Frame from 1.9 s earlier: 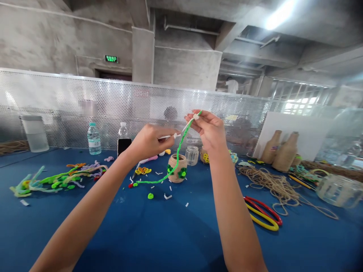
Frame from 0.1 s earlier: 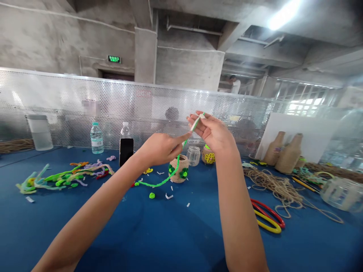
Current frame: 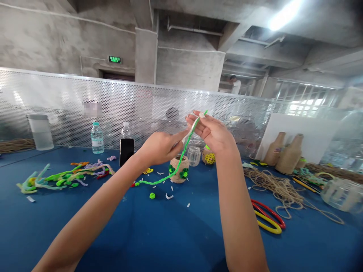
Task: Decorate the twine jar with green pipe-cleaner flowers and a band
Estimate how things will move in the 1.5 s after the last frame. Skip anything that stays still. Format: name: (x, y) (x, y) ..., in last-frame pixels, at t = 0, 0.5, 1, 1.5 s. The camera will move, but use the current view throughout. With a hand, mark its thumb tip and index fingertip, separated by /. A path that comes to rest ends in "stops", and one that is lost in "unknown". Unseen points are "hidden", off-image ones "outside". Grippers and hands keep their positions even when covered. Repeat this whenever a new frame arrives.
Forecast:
long green pipe cleaner: (182, 155) (179, 150) (179, 145) (176, 147)
white tape strip: (187, 136) (181, 132) (174, 131) (177, 139)
left hand: (179, 143)/(189, 131) (176, 136)/(188, 125) (175, 136)/(187, 124) (174, 141)/(187, 127)
right hand: (199, 117)/(195, 113) (191, 120)/(187, 118) (195, 117)/(192, 118) (198, 114)/(195, 117)

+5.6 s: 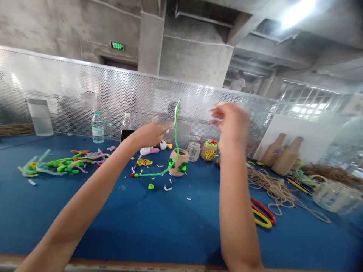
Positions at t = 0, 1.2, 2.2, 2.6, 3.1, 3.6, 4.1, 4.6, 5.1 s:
long green pipe cleaner: (177, 144) (177, 135) (181, 138) (180, 138) (181, 139) (185, 138) (189, 136) (187, 138) (183, 142)
white tape strip: (175, 123) (183, 133) (188, 128) (188, 127) (179, 140) (182, 138) (187, 133) (192, 131) (195, 130)
left hand: (166, 132)/(174, 123) (171, 128)/(181, 120) (171, 143)/(187, 128) (171, 142)/(186, 127) (171, 141)/(186, 129) (170, 141)/(185, 128) (171, 134)/(186, 132) (175, 139)/(188, 132) (177, 143)/(186, 135)
right hand: (204, 107)/(200, 113) (197, 115)/(188, 117) (193, 116)/(186, 120) (190, 116)/(184, 121) (194, 115)/(186, 120) (186, 122)/(183, 125) (200, 114)/(188, 127) (203, 112)/(187, 124) (196, 113)/(184, 127)

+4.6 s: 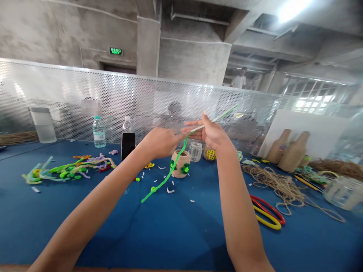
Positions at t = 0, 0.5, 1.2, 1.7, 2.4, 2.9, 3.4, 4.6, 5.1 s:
long green pipe cleaner: (187, 139) (183, 143) (181, 139) (180, 138) (184, 131) (182, 130) (183, 132) (184, 138) (180, 134)
white tape strip: (192, 131) (194, 130) (185, 131) (185, 128) (185, 126) (179, 129) (185, 126) (177, 144) (176, 133)
left hand: (175, 141)/(188, 132) (176, 145)/(185, 136) (170, 140)/(179, 135) (172, 140)/(180, 132) (174, 129)/(180, 124) (170, 133)/(176, 128) (174, 142)/(182, 130) (175, 148)/(183, 140) (166, 146)/(178, 137)
right hand: (202, 111)/(186, 125) (195, 113)/(183, 128) (184, 126)/(179, 126) (182, 127)/(181, 127) (188, 122)/(188, 125) (186, 120)/(187, 122) (187, 119)/(186, 123) (186, 119)/(188, 123) (180, 125)/(181, 126)

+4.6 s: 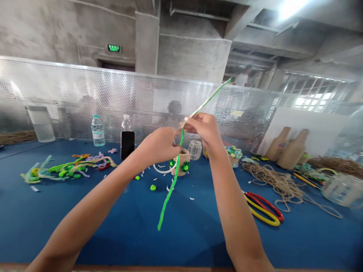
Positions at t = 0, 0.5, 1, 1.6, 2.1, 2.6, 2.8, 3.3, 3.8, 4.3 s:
white tape strip: (176, 142) (175, 131) (175, 131) (178, 128) (182, 125) (182, 125) (183, 124) (184, 125) (185, 125) (187, 128)
left hand: (174, 147)/(182, 138) (165, 144)/(177, 135) (166, 147)/(179, 133) (168, 150)/(179, 131) (170, 152)/(180, 130) (171, 154)/(180, 130) (172, 156)/(181, 129) (176, 157)/(184, 132) (175, 156)/(185, 132) (175, 158)/(186, 134)
right hand: (185, 117)/(187, 121) (179, 122)/(180, 124) (181, 121)/(183, 121) (180, 119)/(184, 122) (183, 119)/(186, 123) (183, 116)/(186, 122) (184, 115)/(185, 122) (184, 113)/(182, 120) (186, 112)/(183, 119) (189, 111)/(184, 120)

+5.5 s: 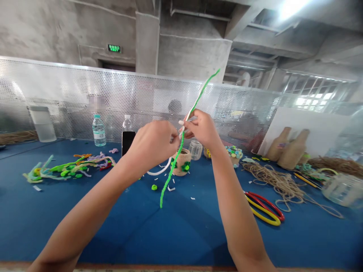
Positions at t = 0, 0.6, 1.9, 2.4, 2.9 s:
long green pipe cleaner: (183, 134) (186, 126) (194, 123) (193, 135) (177, 151)
white tape strip: (180, 135) (183, 130) (188, 150) (190, 148) (170, 163)
left hand: (174, 137)/(171, 147) (179, 145)/(179, 138) (190, 134)/(188, 128) (196, 136)/(194, 140) (178, 156)/(177, 160)
right hand: (178, 121)/(186, 122) (183, 117)/(191, 119) (198, 104)/(202, 115) (195, 106)/(193, 115) (196, 111)/(192, 114)

